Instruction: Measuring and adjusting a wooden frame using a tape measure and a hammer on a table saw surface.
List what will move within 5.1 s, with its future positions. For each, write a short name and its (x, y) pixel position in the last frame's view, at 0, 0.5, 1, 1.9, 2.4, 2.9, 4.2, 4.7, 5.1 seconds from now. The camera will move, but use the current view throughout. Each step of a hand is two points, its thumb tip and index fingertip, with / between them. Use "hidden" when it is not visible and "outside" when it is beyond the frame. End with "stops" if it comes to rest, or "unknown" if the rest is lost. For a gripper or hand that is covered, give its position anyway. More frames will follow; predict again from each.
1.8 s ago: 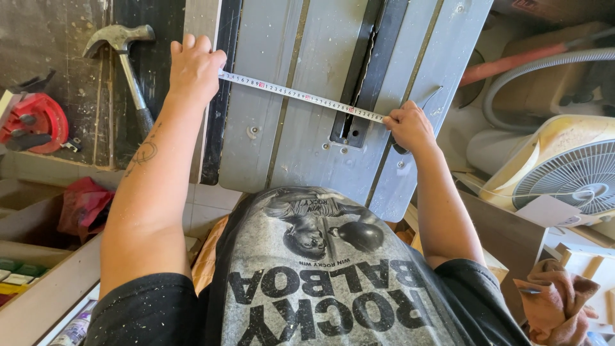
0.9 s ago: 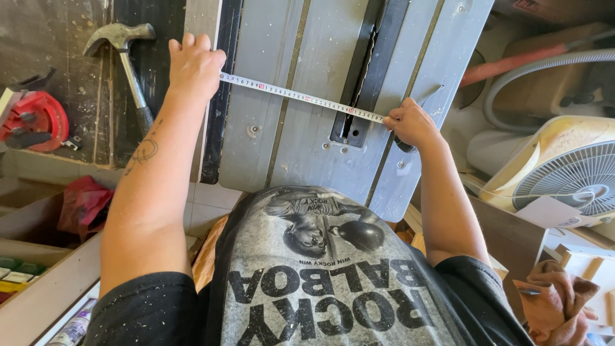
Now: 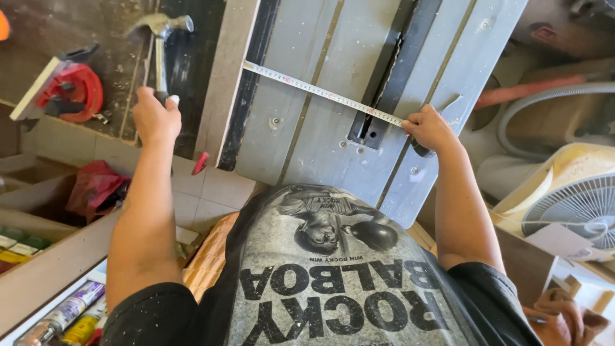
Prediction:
yellow and black tape measure: (421, 145) (422, 147) (421, 145) (422, 147) (422, 147) (421, 145) (276, 142) (167, 51) (170, 46)
claw hammer with black grip: (160, 77) (206, 225) (214, 212) (219, 210) (218, 205) (216, 210) (163, 73) (135, 77) (135, 63)
left hand: (172, 99)/(155, 93) (217, 228)/(218, 234) (227, 212)/(222, 225) (230, 210)/(228, 218) (231, 201)/(227, 212) (230, 210)/(231, 216) (170, 82)/(165, 77) (136, 138)/(131, 130) (184, 89)/(166, 64)
right hand: (403, 124)/(408, 136) (403, 122)/(408, 134) (402, 124)/(407, 133) (405, 123)/(406, 136) (404, 122)/(406, 135) (404, 122)/(406, 136) (274, 110)/(271, 122) (178, 33)/(193, 39) (303, 152)/(305, 153)

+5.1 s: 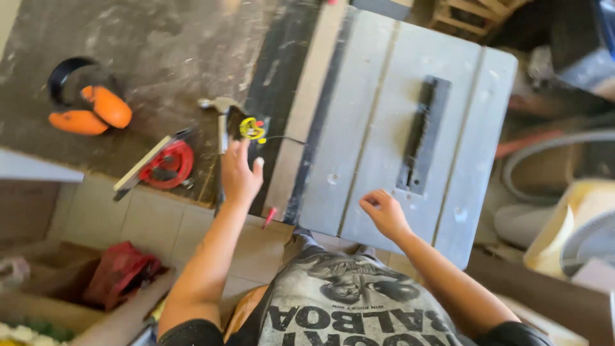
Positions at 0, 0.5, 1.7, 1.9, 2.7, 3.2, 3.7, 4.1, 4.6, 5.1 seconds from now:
yellow and black tape measure: (253, 129) (295, 147) outside outside (564, 99) (544, 47) outside outside outside outside
left hand: (259, 160)/(249, 141) (303, 156)/(302, 138) outside outside (519, 109)/(521, 121) (530, 33)/(533, 45) outside outside outside outside
right hand: (362, 203)/(362, 205) (478, 306)/(474, 306) outside outside outside/(608, 3) outside outside outside outside outside

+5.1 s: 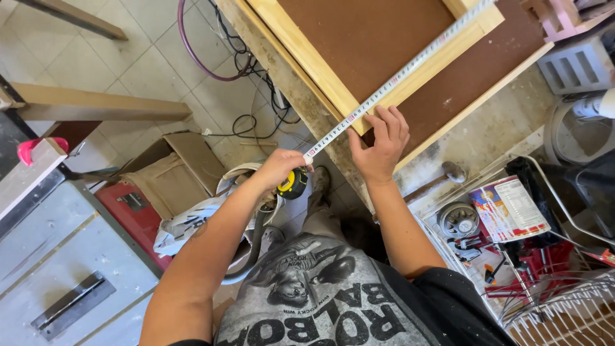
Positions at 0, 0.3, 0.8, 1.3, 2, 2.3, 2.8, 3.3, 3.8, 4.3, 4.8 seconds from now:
yellow and black tape measure: (292, 182) (316, 158) (330, 136) (327, 155) (190, 335) outside (98, 344) (89, 312) (95, 334) (114, 333) outside
rectangular pine frame: (370, 24) (359, 16) (344, 7) (348, 5) (101, 251) (58, 321) (38, 295) (42, 262) stops
left hand: (311, 161)/(313, 166) (325, 129)/(333, 135) (325, 106)/(326, 113) (321, 125)/(324, 120) (176, 311)/(175, 294) outside (80, 339)/(89, 324) (71, 307)/(79, 295) (83, 325)/(79, 318) (106, 317)/(110, 313) outside
right hand: (352, 127)/(367, 118) (440, 35)/(458, 27) (454, 3)/outside (486, 28)/(521, 11) (232, 193)/(242, 177) (135, 245)/(133, 227) (49, 225)/(37, 208) (44, 187)/(24, 182) (86, 282)/(76, 260) (135, 288)/(137, 279) (111, 304)/(119, 298)

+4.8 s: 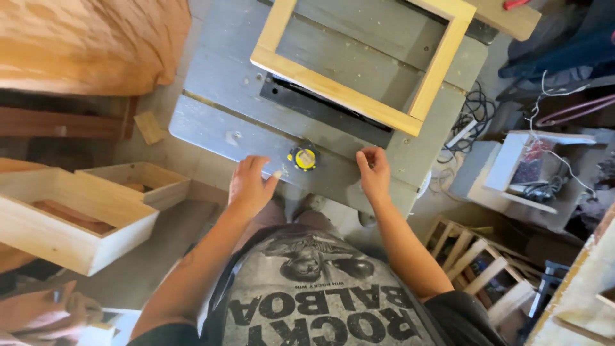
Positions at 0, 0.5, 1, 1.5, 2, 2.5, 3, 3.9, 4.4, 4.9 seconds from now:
rectangular pine frame: (363, 43) (363, 43) (363, 43) (363, 43) (351, 59) (353, 56) (306, 20) outside (248, 3) (252, 4)
left hand: (274, 179)/(268, 163) (179, 138)/(180, 130) (123, 94)/(130, 89) outside outside outside/(298, 1) outside outside outside outside
right hand: (360, 153)/(362, 154) (300, 148)/(302, 147) (240, 123)/(250, 123) (226, 70)/(235, 83) (272, 76)/(274, 80) (265, 77)/(267, 81) (209, 45)/(212, 49) (140, 11)/(145, 16) (173, 41)/(177, 54) (211, 48)/(236, 72)

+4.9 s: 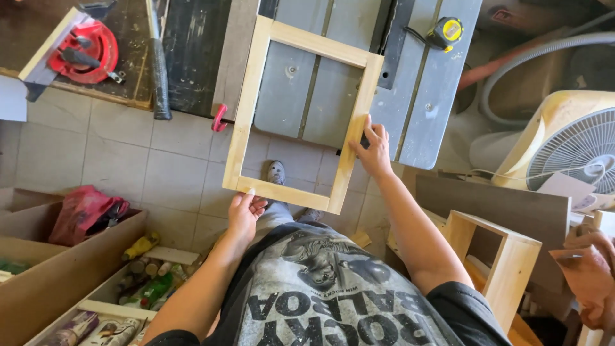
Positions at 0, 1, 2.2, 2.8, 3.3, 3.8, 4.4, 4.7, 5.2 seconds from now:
rectangular pine frame: (305, 113) (305, 122) (305, 117) (307, 112) (308, 115) (302, 99) (297, 68) (304, 69) (376, 113)
left hand: (253, 189)/(252, 192) (258, 198)/(256, 199) (253, 192)/(252, 193) (252, 188)/(253, 189) (256, 192)/(256, 192) (263, 203)/(259, 182) (260, 189)/(251, 163) (281, 189)/(270, 156) (336, 222)/(350, 203)
right hand: (350, 143)/(366, 119) (347, 147)/(372, 119) (347, 138)/(373, 115) (349, 134)/(375, 112) (351, 137)/(376, 115) (356, 130)/(374, 117) (345, 108)/(358, 95) (319, 98)/(326, 88) (401, 178)/(401, 144)

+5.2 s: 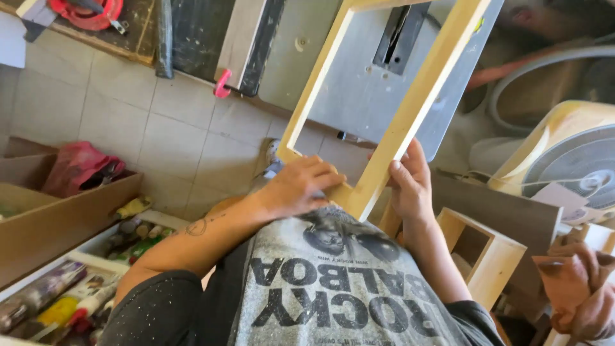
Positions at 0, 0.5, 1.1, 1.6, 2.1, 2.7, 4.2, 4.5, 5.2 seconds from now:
rectangular pine frame: (380, 91) (377, 95) (387, 107) (324, 125) (319, 117) (308, 89) (314, 64) (315, 56) (319, 49)
left hand: (326, 198)/(342, 180) (275, 154)/(267, 128) (216, 92)/(210, 52) (260, 52)/(252, 34) (250, 175)/(242, 169) (227, 148)/(222, 141) (234, 135)/(251, 99) (235, 116)/(248, 84) (237, 109)/(250, 74)
right hand: (396, 161)/(401, 128) (410, 164)/(421, 137) (506, 145)/(497, 142) (404, 104)/(430, 84) (389, 82)/(401, 68) (373, 79)/(390, 56) (326, 174)/(348, 120) (329, 165)/(351, 108) (330, 155)/(351, 98)

